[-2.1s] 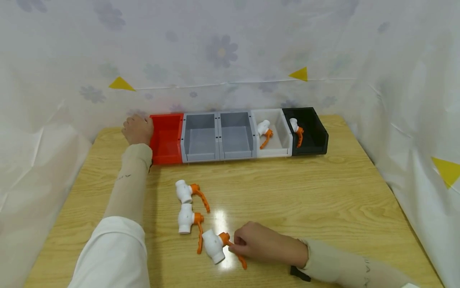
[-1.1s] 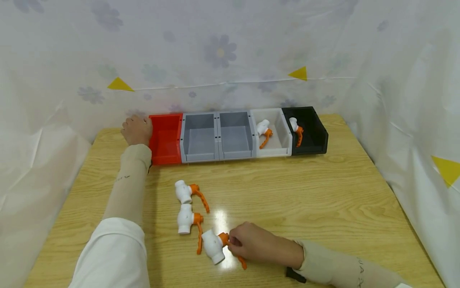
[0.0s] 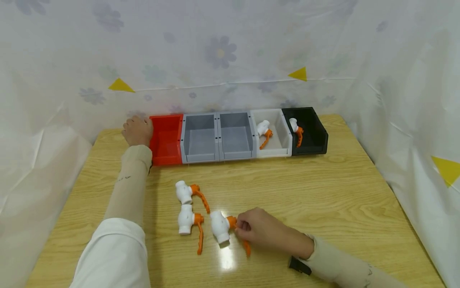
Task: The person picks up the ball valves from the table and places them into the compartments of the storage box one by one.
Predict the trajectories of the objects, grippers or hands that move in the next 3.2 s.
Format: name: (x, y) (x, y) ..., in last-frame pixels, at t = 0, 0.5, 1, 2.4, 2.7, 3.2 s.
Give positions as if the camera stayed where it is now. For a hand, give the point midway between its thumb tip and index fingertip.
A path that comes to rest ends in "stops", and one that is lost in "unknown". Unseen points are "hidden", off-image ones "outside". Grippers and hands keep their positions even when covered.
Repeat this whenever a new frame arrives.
white ball valve with orange handle: (224, 226) (239, 180) (243, 153) (231, 127) (231, 127) (231, 132)
right hand: (240, 233) (253, 193) (254, 165) (241, 139) (239, 139) (237, 142)

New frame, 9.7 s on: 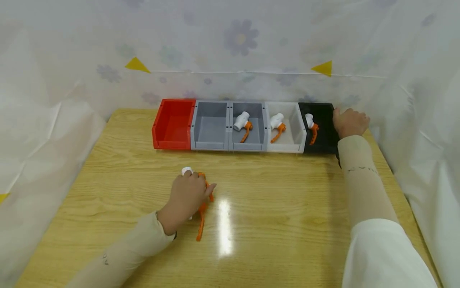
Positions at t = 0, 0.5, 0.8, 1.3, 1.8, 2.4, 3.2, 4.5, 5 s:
white ball valve with orange handle: (190, 176) (190, 176) (192, 176) (197, 171) (203, 166) (205, 165) (208, 162) (213, 124) (212, 121)
left hand: (207, 190) (212, 195) (211, 195) (208, 192) (208, 185) (208, 181) (208, 180) (213, 140) (212, 135)

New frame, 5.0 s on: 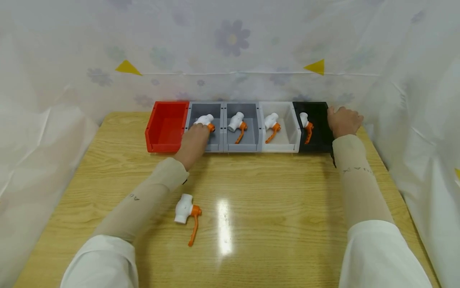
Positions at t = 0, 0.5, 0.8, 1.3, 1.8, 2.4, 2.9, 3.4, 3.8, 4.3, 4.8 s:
left hand: (206, 136) (205, 136) (207, 135) (208, 135) (207, 135) (207, 134) (209, 136) (208, 159) (202, 197) (200, 219) (199, 224)

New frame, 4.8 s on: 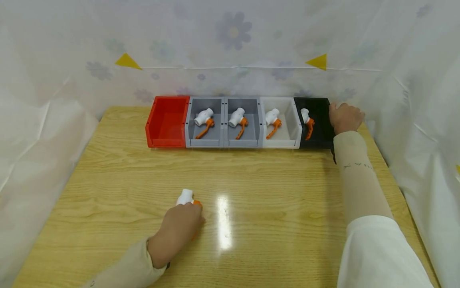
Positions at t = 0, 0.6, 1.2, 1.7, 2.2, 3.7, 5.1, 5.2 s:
white ball valve with orange handle: (187, 202) (187, 201) (185, 193) (190, 184) (188, 181) (174, 137) (168, 115) (169, 116)
left hand: (200, 219) (193, 220) (187, 210) (185, 200) (184, 200) (176, 160) (170, 130) (170, 131)

